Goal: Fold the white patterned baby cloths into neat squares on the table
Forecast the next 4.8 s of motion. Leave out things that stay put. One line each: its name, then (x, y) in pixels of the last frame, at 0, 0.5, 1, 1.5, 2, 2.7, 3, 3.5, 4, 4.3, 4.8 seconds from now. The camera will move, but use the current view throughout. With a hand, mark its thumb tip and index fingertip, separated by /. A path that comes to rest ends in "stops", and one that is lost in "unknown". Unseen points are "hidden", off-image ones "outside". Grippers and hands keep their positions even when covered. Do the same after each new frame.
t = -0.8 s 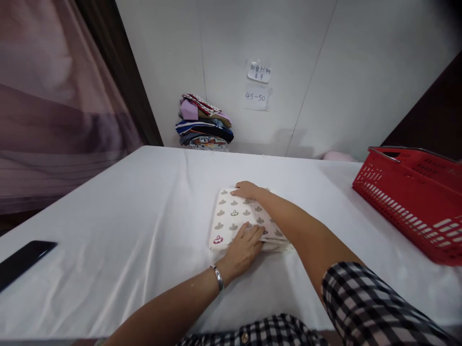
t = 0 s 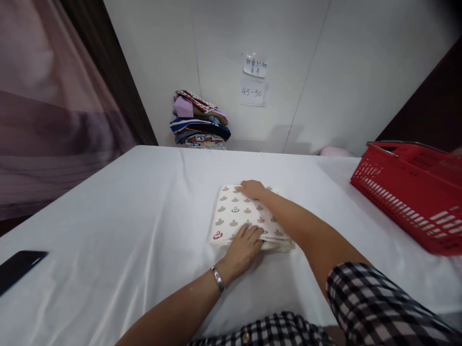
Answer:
left hand: (260, 244)/(260, 245) (259, 243)/(261, 243) (259, 243)/(263, 243) (258, 243)/(264, 243) (270, 241)/(273, 241) (267, 245)/(271, 243) (233, 246)/(238, 241) (219, 245)/(219, 242) (216, 241)/(217, 237) (216, 239)/(217, 235) (216, 237)/(216, 234)
right hand: (236, 188)/(243, 188) (270, 186)/(274, 190) (271, 192)/(272, 186) (280, 241)/(273, 224) (294, 247)/(280, 231) (278, 248)/(270, 236) (280, 249)/(271, 238) (262, 246)/(250, 235) (235, 243)/(225, 236) (231, 242)/(224, 240) (224, 244)/(218, 242)

